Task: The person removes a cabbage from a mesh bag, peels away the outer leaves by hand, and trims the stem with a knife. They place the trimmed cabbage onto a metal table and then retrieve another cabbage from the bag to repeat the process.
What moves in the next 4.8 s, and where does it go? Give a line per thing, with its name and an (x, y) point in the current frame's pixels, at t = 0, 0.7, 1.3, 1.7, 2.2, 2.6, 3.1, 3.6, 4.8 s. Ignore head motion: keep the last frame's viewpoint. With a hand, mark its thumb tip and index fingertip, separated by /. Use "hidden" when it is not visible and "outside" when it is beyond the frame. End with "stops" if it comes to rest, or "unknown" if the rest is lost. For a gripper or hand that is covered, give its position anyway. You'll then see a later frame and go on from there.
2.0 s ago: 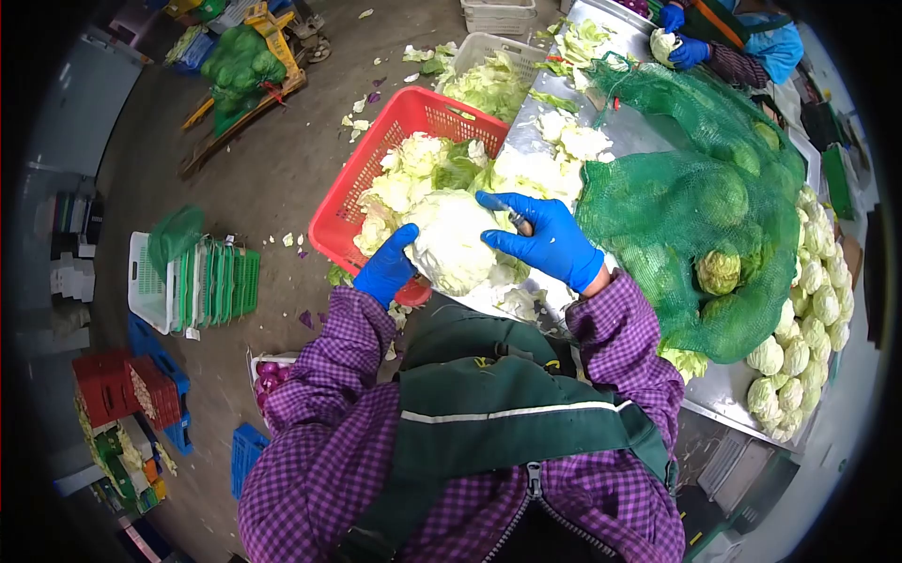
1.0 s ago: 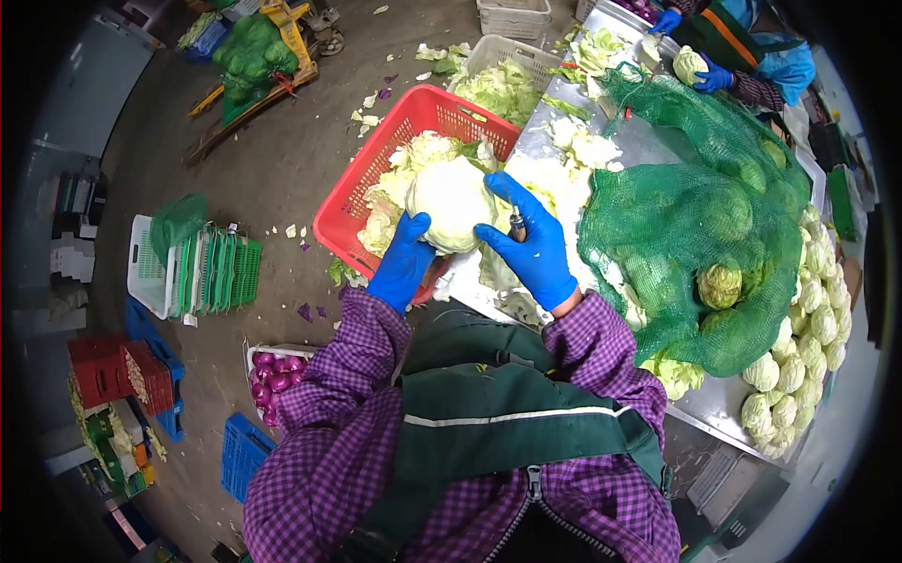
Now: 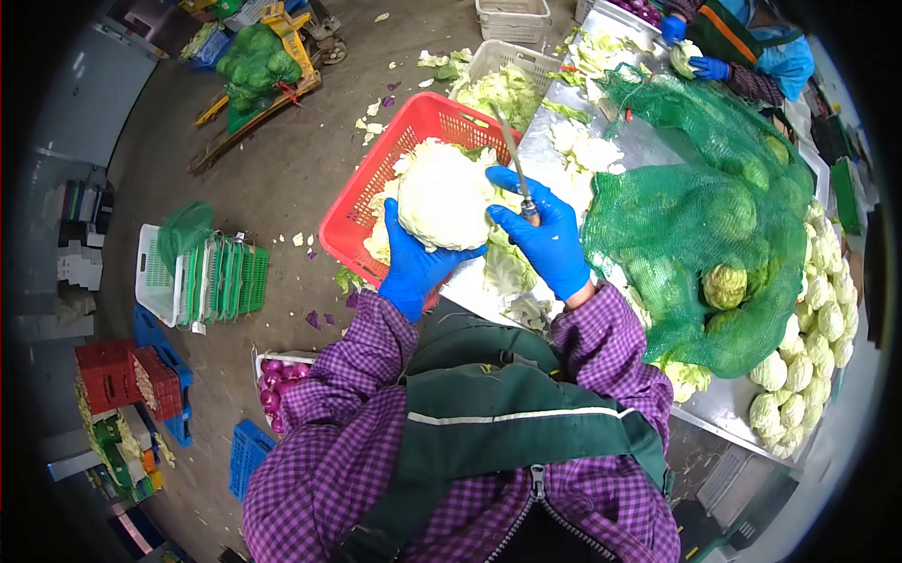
pale peeled cabbage: (445, 201) (454, 194) (442, 197) (453, 201) (512, 217) (691, 356) (730, 466) (745, 471) (769, 453)
curved knife with wooden handle: (520, 177) (510, 218) (527, 189) (540, 189) (579, 251) (676, 382) (710, 471) (723, 475) (750, 465)
left hand: (383, 198)/(442, 183) (399, 196)/(451, 183) (380, 200)/(444, 177) (397, 205)/(442, 188) (503, 246)/(485, 187) (688, 384)/(711, 333) (725, 482)/(742, 480) (742, 483)/(754, 485) (777, 458)/(778, 459)
right hand: (496, 211)/(502, 178) (481, 228)/(501, 192) (501, 218)/(507, 205) (508, 220)/(515, 217) (559, 253)/(562, 231) (698, 367)/(677, 355) (722, 470)/(715, 456) (734, 476)/(733, 460) (757, 462)/(756, 453)

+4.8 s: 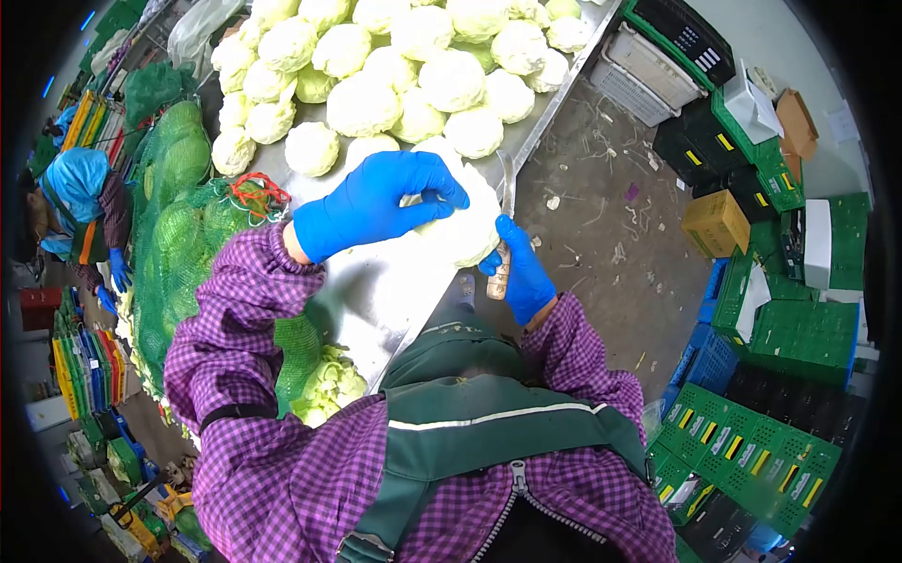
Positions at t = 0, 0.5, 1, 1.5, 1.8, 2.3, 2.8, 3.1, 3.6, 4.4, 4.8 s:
pale peeled cabbage: (458, 218) (461, 207) (501, 9) (490, 15) hidden hidden hidden hidden hidden hidden hidden
curved knife with wooden handle: (505, 239) (502, 231) (546, 37) outside (480, 3) (481, 307) (198, 362) (178, 280) (162, 401) (246, 488) (236, 497)
green leafy cabbage: (180, 235) (180, 235) (180, 235) (180, 235) (180, 235) (180, 235) (180, 235) (201, 312) (196, 418) outside (244, 541)
green mesh bag: (211, 267) (211, 267) (211, 267) (211, 267) (211, 267) (236, 341) (223, 349) (216, 375) stops
pile of loose cabbage leaves: (232, 485) (232, 485) (232, 485) (232, 485) (232, 485) (232, 485) (232, 485) (232, 485) (232, 485) (249, 489) (249, 503)
left hand: (446, 219)/(457, 203) (411, 223)/(431, 221) (378, 242)/(389, 234) (380, 273)/(376, 255) (234, 380)/(219, 374) (214, 332)/(199, 321) (179, 354)/(171, 356) (172, 338)/(185, 327) (184, 439)/(182, 412) (276, 560)/(268, 554) (251, 548)/(252, 535)
right hand: (500, 219)/(480, 224) (503, 206)/(475, 213) (541, 9)/(528, 14) outside (461, 9)/(448, 4) (460, 320)/(458, 302) (214, 387)/(204, 369) (189, 297)/(189, 290) (178, 423)/(167, 402) (251, 494)/(240, 482) (242, 502)/(242, 498)

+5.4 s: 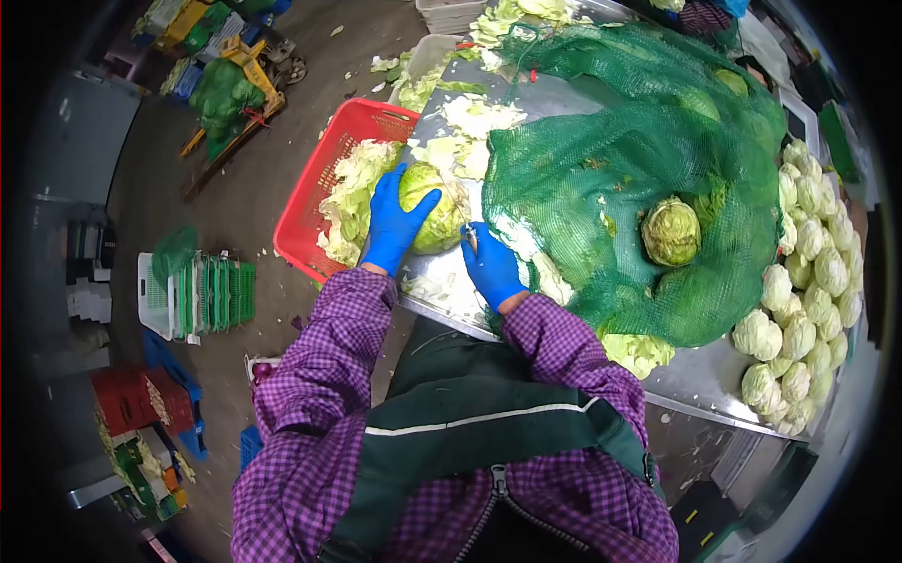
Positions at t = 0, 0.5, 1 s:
left hand: (437, 197)/(402, 167) (435, 176)/(406, 159) (426, 163)/(403, 158)
right hand: (461, 245)/(468, 231) (473, 226)/(474, 217) (472, 212)/(474, 206)

